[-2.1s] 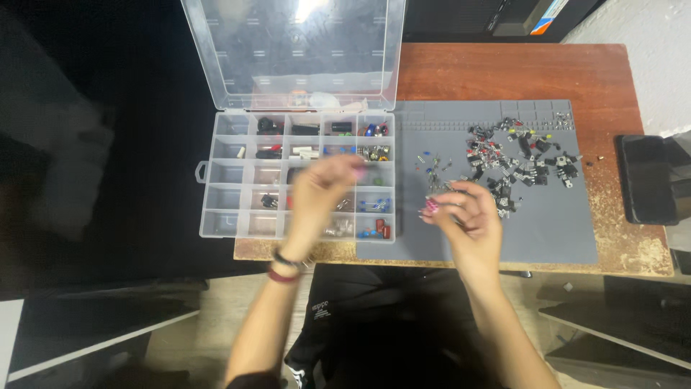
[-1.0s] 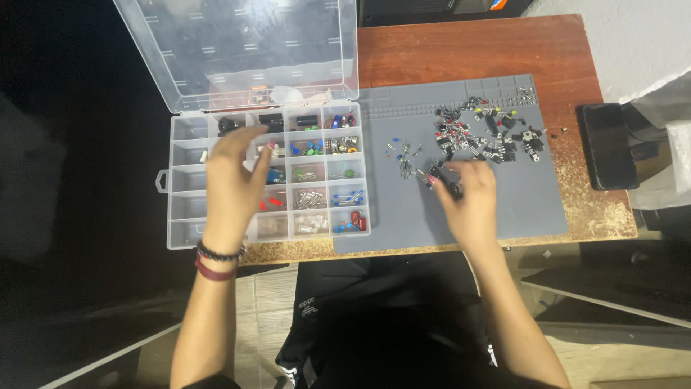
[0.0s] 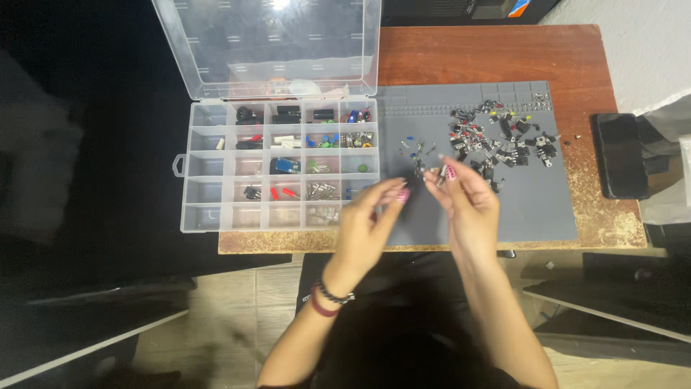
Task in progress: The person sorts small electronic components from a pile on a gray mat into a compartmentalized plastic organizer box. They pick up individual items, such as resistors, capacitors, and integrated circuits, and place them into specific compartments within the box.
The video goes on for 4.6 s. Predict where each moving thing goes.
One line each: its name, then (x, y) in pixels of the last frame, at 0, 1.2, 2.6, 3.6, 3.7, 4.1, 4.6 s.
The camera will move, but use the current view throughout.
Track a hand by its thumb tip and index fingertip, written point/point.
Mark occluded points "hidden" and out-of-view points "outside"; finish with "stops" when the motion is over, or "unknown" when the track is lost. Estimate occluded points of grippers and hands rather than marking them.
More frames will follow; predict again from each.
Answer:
black transistor with metal tab: (441, 177) (405, 207) hidden hidden hidden hidden hidden
black transistor with metal tab: hidden hidden hidden (482, 181) (483, 179) (442, 185) (411, 198)
left hand: (401, 199)/(403, 182) (397, 202)/(404, 191) (251, 185)/(245, 180) (297, 189)/(296, 182) (300, 189)/(301, 179) (394, 195)/(399, 181) (403, 196)/(418, 207)
right hand: (447, 176)/(444, 160) (410, 206)/(415, 196) (461, 204)/(491, 182) (477, 188)/(481, 183) (486, 184)/(488, 173) (450, 189)/(451, 179) (416, 202)/(416, 196)

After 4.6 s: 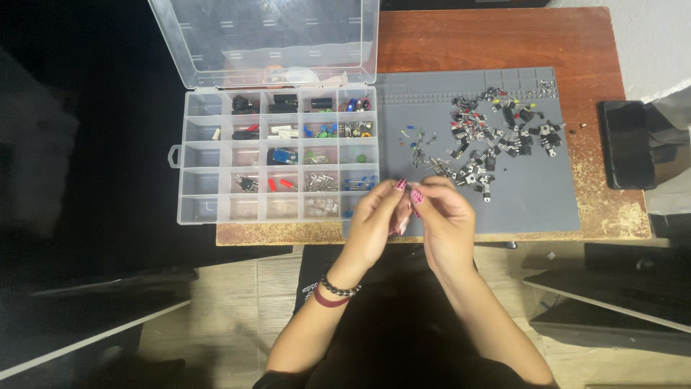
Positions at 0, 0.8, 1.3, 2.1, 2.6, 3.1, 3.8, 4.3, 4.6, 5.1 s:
black transistor with metal tab: (408, 189) (414, 192) (393, 198) (237, 183) hidden hidden hidden hidden hidden hidden
black transistor with metal tab: hidden hidden hidden hidden hidden (481, 192) (478, 178) (422, 172) (414, 177) (415, 180)
left hand: (400, 187)/(416, 198) (401, 192)/(410, 191) (386, 202)/(389, 193) (234, 184)/(230, 176) (211, 185)/(210, 183) (225, 196)/(226, 193) (340, 185)/(341, 175) (405, 179)/(420, 197) (407, 174)/(420, 183) (405, 174)/(412, 201)
right hand: (413, 193)/(413, 187) (424, 191)/(410, 193) (403, 198)/(397, 202) (451, 189)/(452, 184) (470, 201)/(502, 191) (474, 196)/(492, 197) (480, 182)/(472, 183) (432, 176)/(432, 163) (425, 179)/(427, 168) (426, 180)/(424, 170)

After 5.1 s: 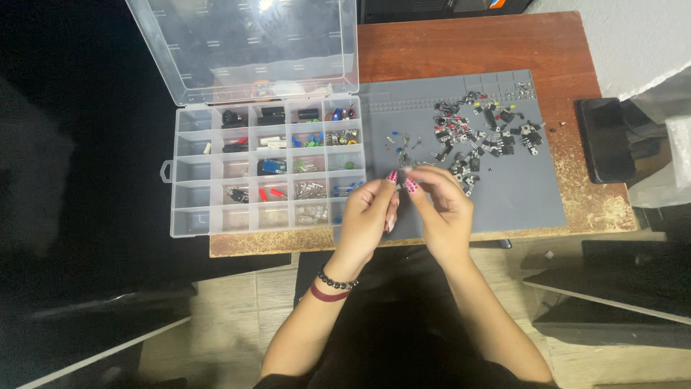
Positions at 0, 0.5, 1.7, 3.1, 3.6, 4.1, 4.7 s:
black transistor with metal tab: (401, 183) (412, 187) (390, 196) (395, 201) (234, 191) hidden hidden
left hand: (391, 178)/(399, 204) (403, 194)/(406, 198) (380, 192)/(388, 209) (384, 199)/(390, 204) (229, 191)/(228, 190) (221, 201)/(217, 198) (222, 193)/(216, 188)
right hand: (411, 183)/(408, 173) (423, 182)/(414, 196) (394, 203)/(395, 193) (411, 191)/(398, 210) (461, 181)/(449, 192) (477, 190)/(488, 191) (456, 203)/(465, 197)

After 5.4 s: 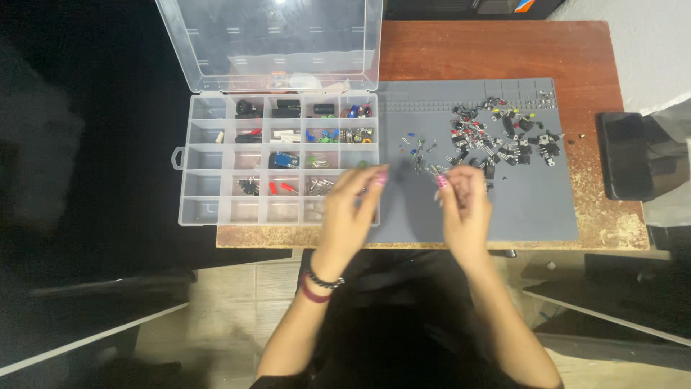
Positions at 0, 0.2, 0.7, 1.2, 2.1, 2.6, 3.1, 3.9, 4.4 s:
black transistor with metal tab: (443, 178) (424, 173) (424, 177) (413, 176) (408, 178) (402, 185) (413, 187) stops
left hand: (380, 180)/(387, 167) (415, 188)/(417, 170) (417, 187)/(420, 172) (405, 175)/(408, 169) (401, 175)/(415, 161) (392, 183)/(401, 184) (397, 191)/(407, 178) (410, 194)/(413, 187) (409, 195)/(412, 185)
right hand: (444, 183)/(447, 173) (422, 181)/(428, 168) (428, 177)/(432, 170) (420, 184)/(404, 186) (415, 186)/(394, 202) (410, 192)/(407, 180) (426, 185)/(420, 186) (428, 186)/(417, 197) (429, 185)/(415, 202)

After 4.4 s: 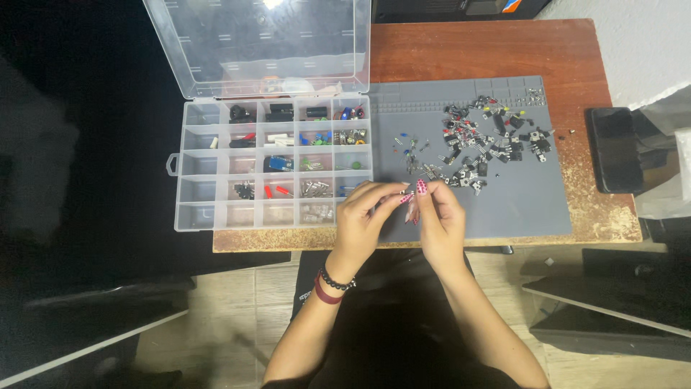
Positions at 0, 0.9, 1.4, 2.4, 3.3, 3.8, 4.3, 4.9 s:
black transistor with metal tab: (410, 192) (415, 192) (416, 194) (410, 184) (386, 193) (237, 191) hidden hidden
left hand: (403, 196)/(406, 186) (403, 196)/(407, 191) (416, 201)/(420, 182) (407, 200)/(405, 180) (381, 194)/(379, 180) (230, 195)/(226, 185) (216, 188)/(210, 182) (231, 184)/(231, 182)
right hand: (423, 186)/(410, 203) (424, 184)/(405, 204) (420, 193)/(407, 194) (426, 186)/(422, 182) (406, 201)/(413, 188) (433, 193)/(437, 185) (461, 178)/(463, 173) (500, 135)/(502, 126)

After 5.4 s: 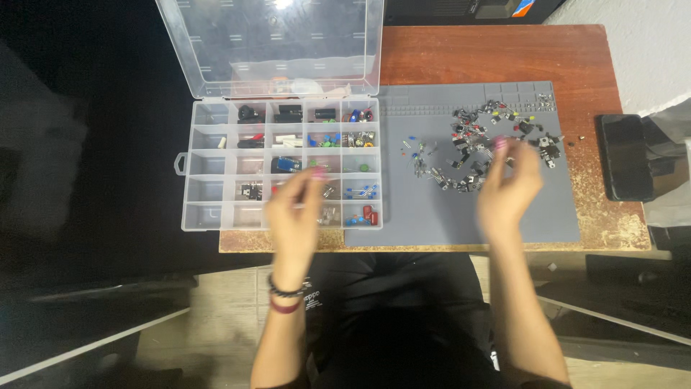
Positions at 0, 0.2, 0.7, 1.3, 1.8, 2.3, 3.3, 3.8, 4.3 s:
long black integrated circuit: (503, 145) (432, 165) (424, 181) (420, 182) (414, 185) (421, 186) (421, 188) (424, 191) (411, 188)
left hand: (317, 176)/(323, 170) (392, 180)/(392, 163) (407, 182)/(415, 186) (407, 180)/(410, 199) (401, 176)/(403, 206) (419, 188)/(406, 202) (411, 186)/(409, 202) (409, 192)/(416, 208) (394, 177)/(407, 194)
right hand: (506, 145)/(497, 144) (455, 166)/(447, 169) (445, 176)/(432, 182) (436, 176)/(421, 188) (428, 180)/(415, 191) (428, 177)/(424, 197) (428, 181)/(421, 200) (443, 183)/(426, 201) (429, 184)/(416, 204)

